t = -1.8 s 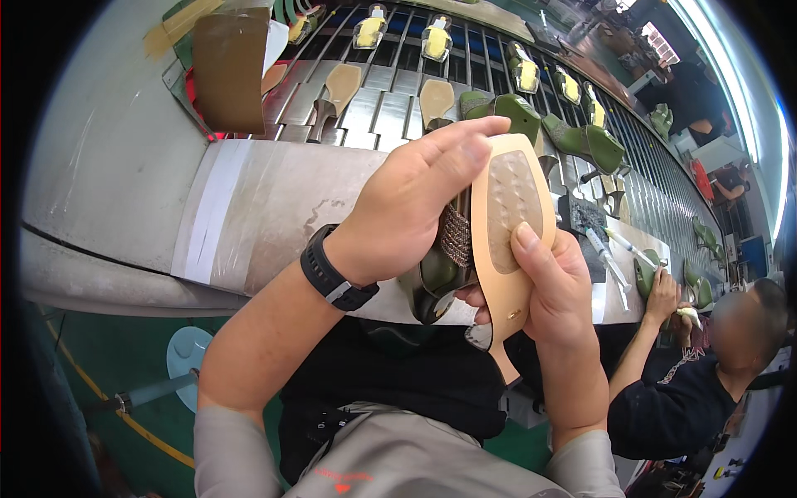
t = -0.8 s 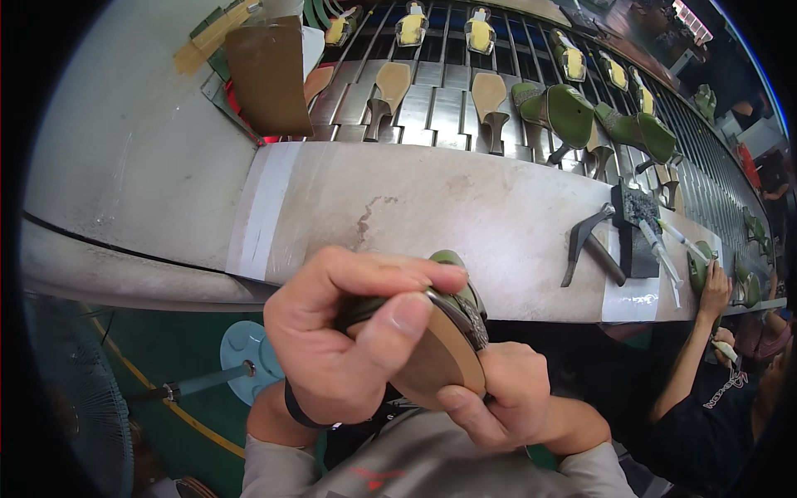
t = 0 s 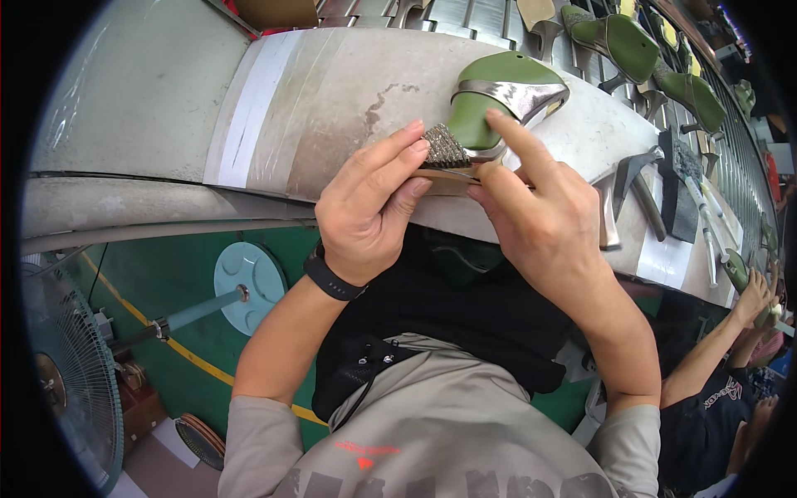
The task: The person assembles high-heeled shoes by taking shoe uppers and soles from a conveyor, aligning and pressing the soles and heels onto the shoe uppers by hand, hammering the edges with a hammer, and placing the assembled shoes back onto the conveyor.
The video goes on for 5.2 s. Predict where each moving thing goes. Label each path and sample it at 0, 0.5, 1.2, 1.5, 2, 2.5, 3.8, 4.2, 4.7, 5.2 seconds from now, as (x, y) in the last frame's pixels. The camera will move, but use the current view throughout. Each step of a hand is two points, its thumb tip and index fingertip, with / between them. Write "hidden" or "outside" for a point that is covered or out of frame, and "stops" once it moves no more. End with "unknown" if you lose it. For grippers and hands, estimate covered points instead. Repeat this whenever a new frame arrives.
green shoe upper on last with metallic straps: (488, 110) (482, 119) (487, 116) (501, 111) (477, 162) (477, 151) (489, 153) (494, 162) (493, 168) (495, 121)
tan sole with metallic heel: (451, 182) (457, 181) (470, 184) (489, 179) (515, 185) (501, 205) (538, 164) (542, 166) (536, 163) (524, 95)
left hand: (423, 172)/(423, 138) (425, 168)/(429, 131) (439, 164)/(451, 141) (474, 151)/(454, 136) (549, 107)/(545, 72) (460, 32)/(521, 108) (546, 39)/(543, 58) (553, 43)/(546, 61) (548, 41)/(541, 57) (489, 36)/(472, 30)
right hand: (484, 187)/(499, 177) (493, 188)/(509, 174) (509, 188)/(505, 165) (518, 176)/(525, 161) (593, 159)/(616, 81) (509, 179)/(520, 141) (509, 91)/(518, 97) (511, 107)/(516, 86) (522, 131)/(512, 125) (516, 95)/(537, 83)

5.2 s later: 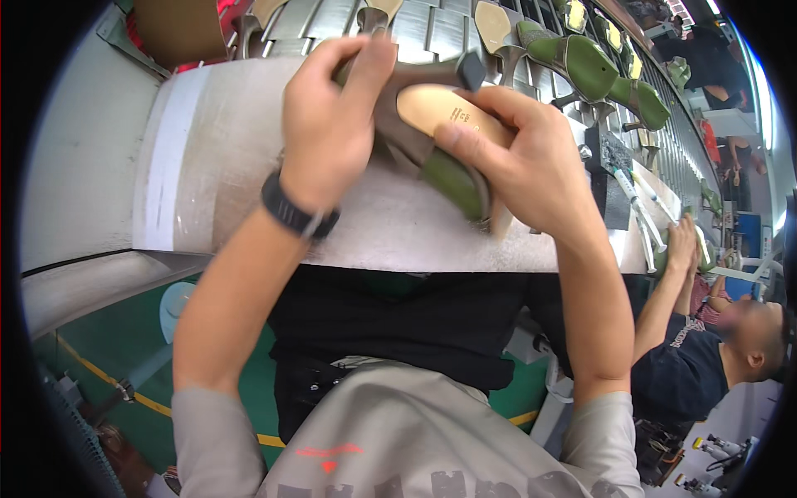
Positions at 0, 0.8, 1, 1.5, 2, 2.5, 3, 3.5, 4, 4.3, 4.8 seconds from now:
green shoe upper on last with metallic straps: (423, 156) (416, 188) (410, 189) (445, 183) (451, 188) (458, 184) (475, 176) (481, 182) (488, 190) (485, 188) (462, 185)
tan sole with metallic heel: (455, 124) (419, 230) (410, 237) (438, 231) (436, 245) (461, 236) (490, 210) (498, 202) (506, 206) (507, 195) (472, 222)
black cobbler's hammer: (572, 179) (572, 179) (572, 179) (572, 179) (572, 179) (572, 179) (556, 181) (613, 177) (600, 201) (575, 264) (529, 294)
left hand: (418, 66)/(399, 54) (414, 252)/(411, 179) (417, 258)/(414, 193) (426, 252)/(451, 172) (426, 253)/(453, 184) (440, 227)/(456, 145) (456, 219)/(475, 126) (464, 221)/(508, 123) (465, 224)/(511, 125) (462, 222)/(510, 124) (450, 212)/(458, 147)
right hand: (446, 128)/(467, 106) (426, 240)/(437, 166) (427, 236)/(439, 172) (450, 228)/(462, 154) (454, 235)/(468, 167) (481, 217)/(489, 156) (555, 198)/(578, 164) (596, 155)/(583, 142) (570, 204)/(556, 176) (530, 254)/(545, 211) (481, 278)/(512, 241)

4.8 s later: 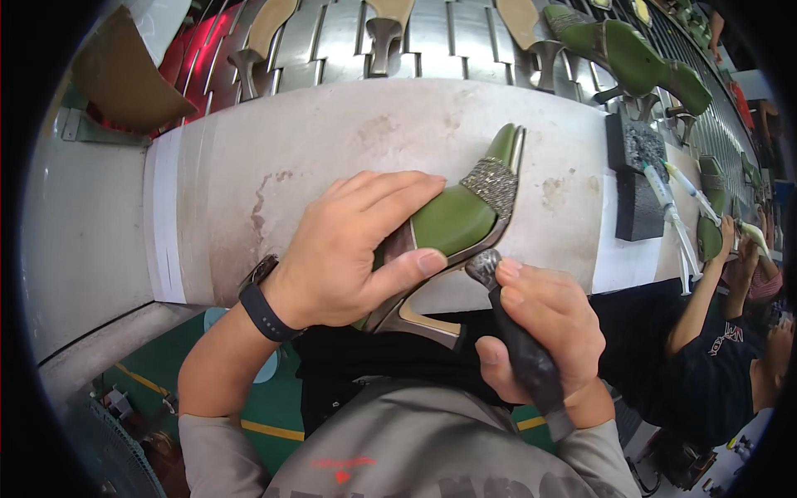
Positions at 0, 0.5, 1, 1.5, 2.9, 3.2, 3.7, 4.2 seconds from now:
green shoe upper on last with metallic straps: (446, 222) (450, 216) (466, 214) (441, 206) (356, 246) (359, 241) stops
tan sole with metallic heel: (461, 265) (480, 252) (486, 231) (513, 216) (408, 245) (409, 236) (416, 233) (408, 235)
black cobbler's hammer: (526, 349) (464, 383) (618, 218) (593, 221) (498, 358) (500, 363) (452, 454) (501, 377)
left hand: (434, 255)/(439, 176) (434, 237)/(434, 175) (471, 247)/(478, 144) (520, 260)/(534, 45) (409, 314)/(399, 307) (411, 318)/(411, 314) (426, 314)/(421, 310) (413, 312)/(414, 303)
right hand: (469, 332)/(500, 292) (419, 355)/(425, 321) (571, 195)/(561, 174) (569, 174)/(552, 162) (494, 352)/(481, 322) (469, 374)/(470, 327) (427, 438)/(429, 417) (457, 370)/(466, 320)

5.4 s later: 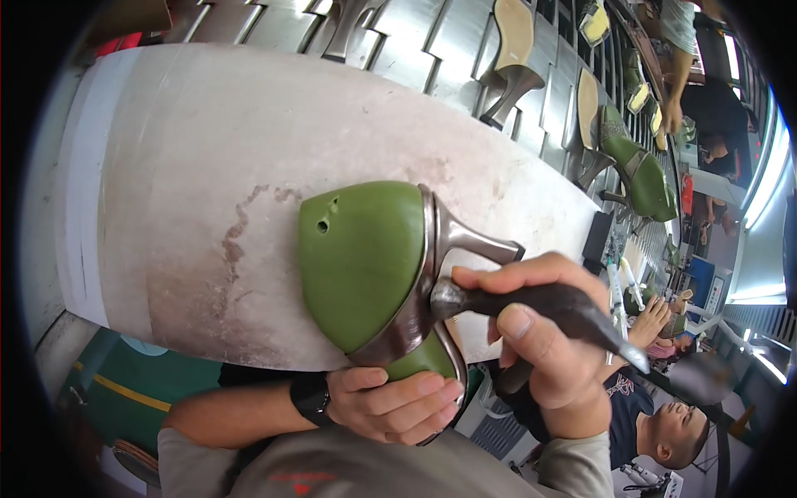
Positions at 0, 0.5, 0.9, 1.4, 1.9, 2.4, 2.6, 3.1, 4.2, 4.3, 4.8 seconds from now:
green shoe upper on last with metallic straps: (380, 293) (377, 286) (363, 274) (372, 288) (297, 208) outside (491, 12) (500, 19) stops
tan sole with metallic heel: (451, 268) (433, 271) (422, 275) (428, 294) (255, 303) (506, 20) (446, 25) hidden hidden hidden hidden
black cobbler's hammer: (542, 309) (561, 279) (600, 421) (534, 448) (511, 283) stops
tan sole with metallic heel: hidden hidden hidden hidden hidden hidden hidden (623, 156) (664, 74) (684, 65) (395, 314)
green shoe upper on last with metallic straps: (652, 97) (652, 97) (652, 97) (652, 97) (652, 97) (652, 97) (652, 97) (652, 97) (656, 55) (660, 43) (156, 215)
left hand: (436, 404)/(449, 401) (428, 378)/(437, 389) (417, 361)/(420, 373) (422, 361)/(425, 371) (67, 329)/(115, 191) (273, 281)/(272, 280) (269, 268)/(265, 267) (313, 232)/(317, 208) (334, 240)/(334, 203) (347, 245)/(348, 199) (239, 274)/(174, 217)
right hand: (502, 314)/(490, 277) (489, 300)/(478, 284) (647, 461)/(633, 435) (566, 468)/(539, 449) (526, 335)/(506, 251) (544, 3)/(541, 5) (516, 16)/(520, 18) (622, 192)/(624, 171) (661, 90)/(689, 94) (674, 82)/(702, 88) (414, 284)/(331, 259)

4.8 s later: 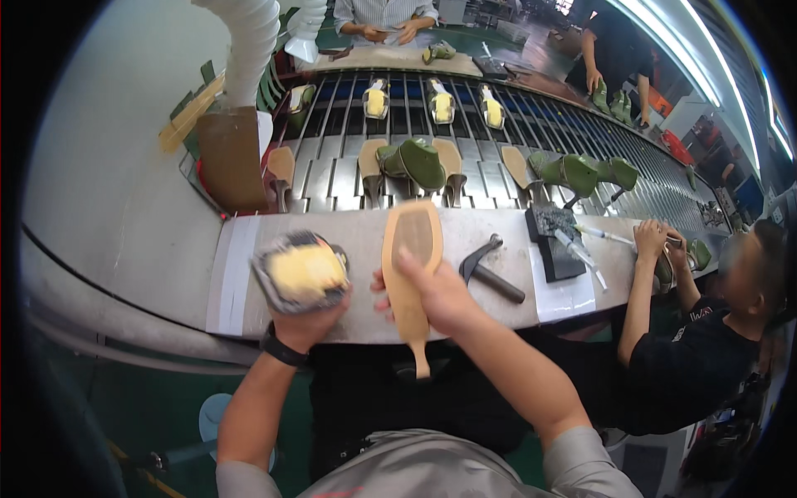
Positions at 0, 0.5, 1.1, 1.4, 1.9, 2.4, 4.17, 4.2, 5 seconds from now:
tan sole with metallic heel: (411, 274) (402, 236) (402, 241) (411, 255) (470, 335) (401, 351) (446, 289) (449, 287) (384, 385)
green shoe upper on last with metallic straps: (303, 274) (290, 239) (313, 253) (319, 258) (357, 254) (373, 294) (411, 314) (411, 314) (380, 341)
left hand: (347, 284)/(325, 249) (268, 239)/(287, 200) (266, 216)/(317, 199) (276, 218)/(324, 205) (300, 229)/(360, 194) (320, 316)/(390, 246) (395, 226)/(441, 205) (398, 227)/(440, 202) (340, 368)/(350, 332)
right hand: (402, 243)/(383, 264) (392, 245)/(379, 260) (397, 265)/(402, 274) (426, 307)/(428, 302) (459, 354)/(444, 356) (393, 361)/(376, 377) (457, 286)/(425, 290) (458, 282)/(428, 285) (390, 402)/(403, 408)

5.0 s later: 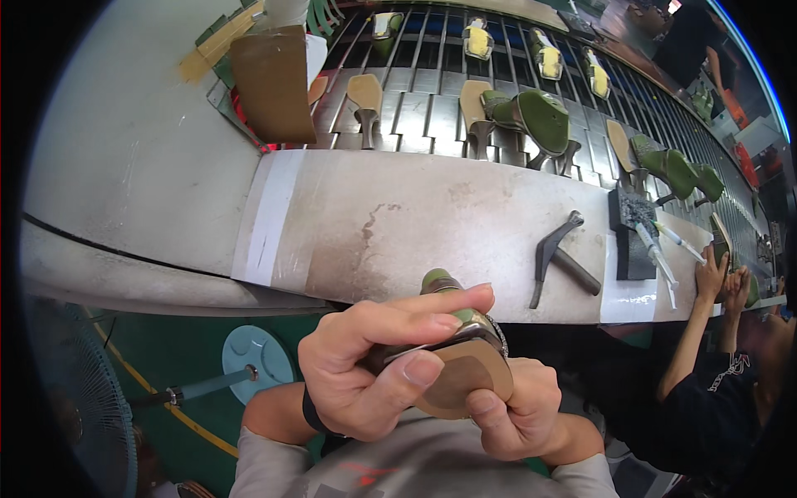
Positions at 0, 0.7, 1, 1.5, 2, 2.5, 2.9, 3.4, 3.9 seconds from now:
tan sole with metallic heel: (461, 380) (398, 309) (425, 288) (436, 283) (436, 279) (418, 213) (403, 267) (409, 268) (403, 265)
green shoe upper on last with metallic straps: (455, 317) (430, 252) (448, 229) (448, 226) (451, 222) (443, 153) (387, 216) (388, 218) (385, 210)
left hand: (424, 365)/(440, 320) (350, 287)/(348, 259) (404, 283)/(406, 259) (419, 281)/(419, 268) (427, 272)/(427, 258) (446, 192)/(435, 91) (385, 266)/(372, 237) (391, 266)/(379, 253) (384, 266)/(371, 253)
right hand: (458, 393)/(466, 398) (431, 312)/(452, 310) (454, 290)/(464, 280) (443, 289)/(460, 277) (473, 275)/(475, 268) (439, 251)/(441, 251) (473, 273)/(481, 239) (431, 264)/(426, 225) (421, 253)/(434, 224)

